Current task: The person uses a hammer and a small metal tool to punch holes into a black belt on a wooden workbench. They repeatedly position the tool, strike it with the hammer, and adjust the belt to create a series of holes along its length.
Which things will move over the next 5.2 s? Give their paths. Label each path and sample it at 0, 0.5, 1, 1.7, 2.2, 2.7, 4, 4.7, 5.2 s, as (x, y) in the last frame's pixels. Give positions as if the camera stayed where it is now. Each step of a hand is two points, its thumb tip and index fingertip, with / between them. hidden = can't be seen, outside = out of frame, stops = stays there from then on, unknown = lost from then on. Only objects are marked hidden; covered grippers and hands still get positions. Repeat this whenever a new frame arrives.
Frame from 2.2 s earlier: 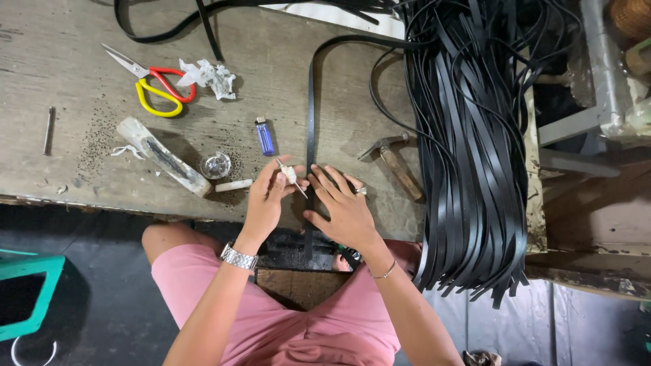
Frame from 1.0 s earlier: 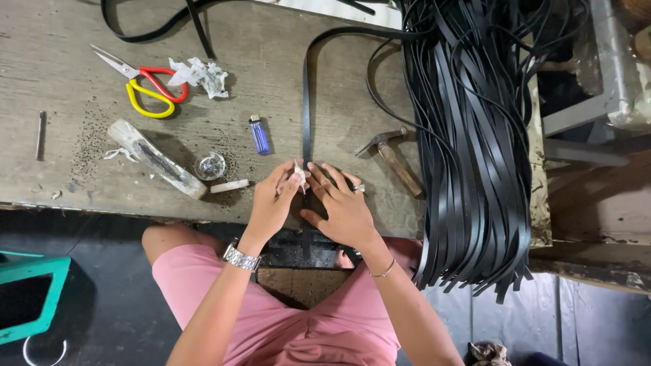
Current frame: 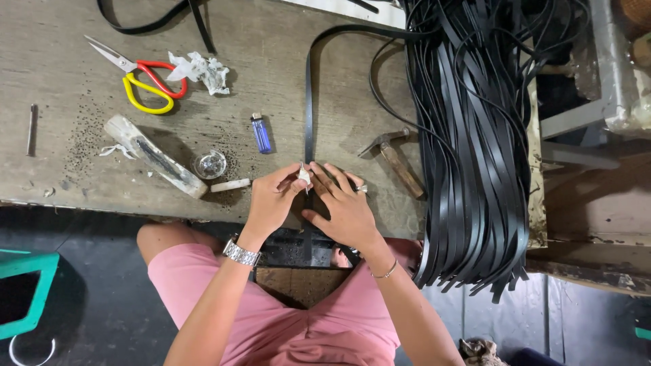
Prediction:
wooden-handled hammer: (393, 157) (393, 157) (393, 157) (393, 157) (395, 158) (348, 196) (391, 167) stops
small metal punch with white wrapping: (304, 176) (306, 179) (306, 179) (309, 186) (313, 190) (315, 191) (288, 168) (318, 211) hidden
left hand: (305, 181)/(300, 167) (308, 185)/(301, 169) (307, 183)/(301, 168) (316, 191)/(315, 179) (319, 194)/(320, 183) (312, 195)/(312, 179) (284, 166)/(291, 156) (309, 205)/(318, 196) (314, 220)/(321, 205)
right hand: (300, 211)/(308, 176) (300, 212)/(310, 178) (300, 211)/(310, 177) (301, 213)/(308, 177) (393, 170)/(406, 160) (351, 219)/(357, 197) (309, 207)/(309, 179) (309, 215)/(316, 190) (312, 215)/(311, 184)

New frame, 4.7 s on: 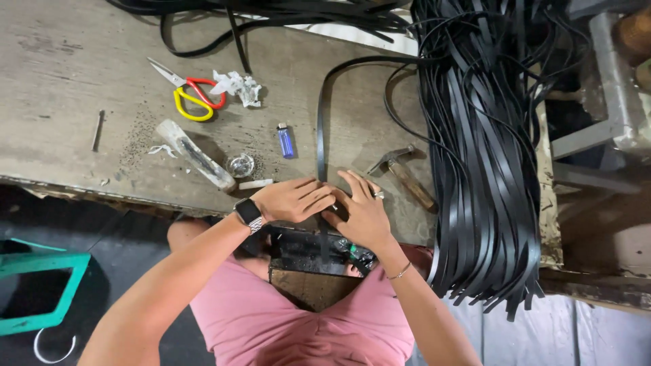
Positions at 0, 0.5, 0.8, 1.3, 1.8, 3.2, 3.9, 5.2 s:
small metal punch with white wrapping: (333, 206) hidden hidden hidden hidden hidden (317, 180) (322, 184)
left hand: (325, 200)/(333, 193) (328, 215)/(335, 202) (328, 214)/(336, 203) (329, 217)/(337, 204) (327, 217)/(337, 206) (319, 191)/(326, 185) (318, 183)/(317, 171) (325, 190)/(327, 176)
right hand: (324, 215)/(331, 192) (327, 216)/(327, 186) (327, 217)/(327, 186) (328, 219)/(326, 188) (324, 227)/(324, 189) (318, 221)/(328, 188) stops

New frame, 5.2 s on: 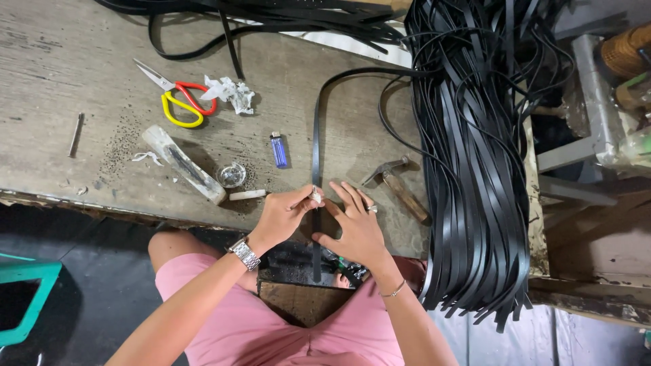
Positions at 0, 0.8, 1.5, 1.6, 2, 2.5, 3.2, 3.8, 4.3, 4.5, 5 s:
wooden-handled hammer: (396, 184) (397, 186) (351, 206) (357, 204) (341, 231) (354, 207) (373, 200) (400, 181) stops
right hand: (309, 238)/(324, 202) (394, 197)/(405, 187) (353, 227)/(360, 218) (359, 225)/(366, 219) (348, 248)/(351, 245) (355, 230)/(363, 225) (373, 220)/(382, 220) (314, 223)/(318, 193) (312, 230)/(319, 199) stops

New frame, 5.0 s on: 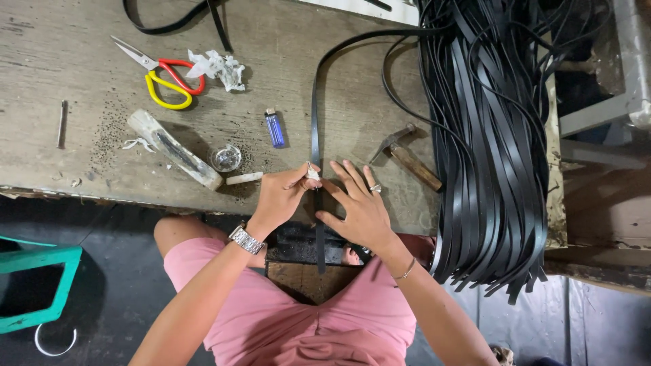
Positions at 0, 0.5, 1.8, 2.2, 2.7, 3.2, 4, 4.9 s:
left hand: (320, 180)/(318, 172) (321, 184)/(320, 171) (320, 192)/(324, 174) (321, 189)/(323, 174) (308, 175)/(306, 163) (313, 176)/(313, 164) (319, 187)/(319, 173) (318, 188)/(319, 175)
right hand: (314, 212)/(319, 179) (395, 171)/(412, 151) (397, 159)/(412, 144) (313, 204)/(320, 178) (307, 216)/(315, 176) (308, 217)/(315, 177) (393, 161)/(409, 164) (387, 164)/(405, 153)

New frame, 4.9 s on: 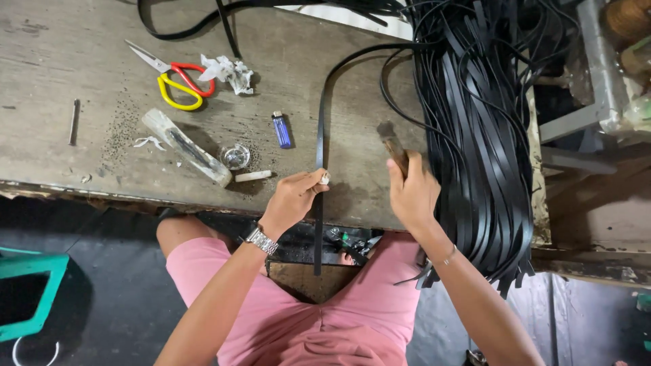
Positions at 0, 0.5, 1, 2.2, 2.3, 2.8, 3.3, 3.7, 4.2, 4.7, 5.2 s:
wooden-handled hammer: (397, 151) (399, 151) (399, 151) (402, 149) (401, 149) (387, 176) (407, 154) (397, 158) stops
small metal punch with white wrapping: (324, 179) (316, 174) (310, 167) (320, 178) (321, 178) (322, 180) (323, 180) (321, 180) (306, 168) (311, 168) (312, 168)
left hand: (324, 185)/(325, 173) (319, 175)/(320, 180) (312, 172)/(310, 158) (325, 183)/(324, 169) (325, 184)/(324, 171) (324, 185)/(326, 172) (324, 186)/(325, 171) (322, 185)/(323, 172) (310, 173)/(305, 159) (316, 175)/(310, 159) (316, 174)/(311, 160)
right hand: (389, 163)/(405, 153) (315, 199)/(324, 172) (313, 211)/(319, 176) (404, 164)/(416, 155) (399, 162)/(406, 162) (389, 202)/(395, 197) (402, 166)/(419, 161) (317, 201)/(326, 171) (316, 211)/(322, 178) stops

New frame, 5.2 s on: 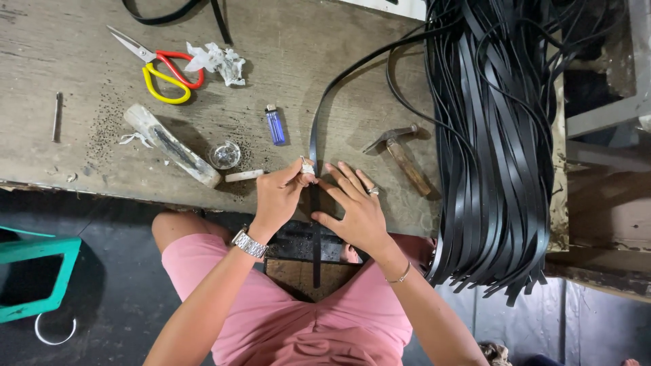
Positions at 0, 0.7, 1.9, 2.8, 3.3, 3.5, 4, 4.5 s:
wooden-handled hammer: (401, 156) (400, 155) (393, 149) (387, 158) stops
small metal punch with white wrapping: (307, 169) (315, 176) (317, 177) (302, 169) (298, 167) (302, 171) (312, 176) (313, 178)
left hand: (312, 175)/(306, 160) (319, 183)/(316, 169) (318, 182)/(319, 171) (304, 174)/(297, 158) (301, 171)/(293, 158) (306, 175)/(299, 160) (318, 184)/(312, 171) (320, 182)/(316, 169)
right hand: (307, 215)/(317, 181) (399, 170)/(413, 168) (378, 167)/(397, 152) (318, 237)/(315, 180) (304, 216)/(316, 177) (313, 218)/(317, 179) stops

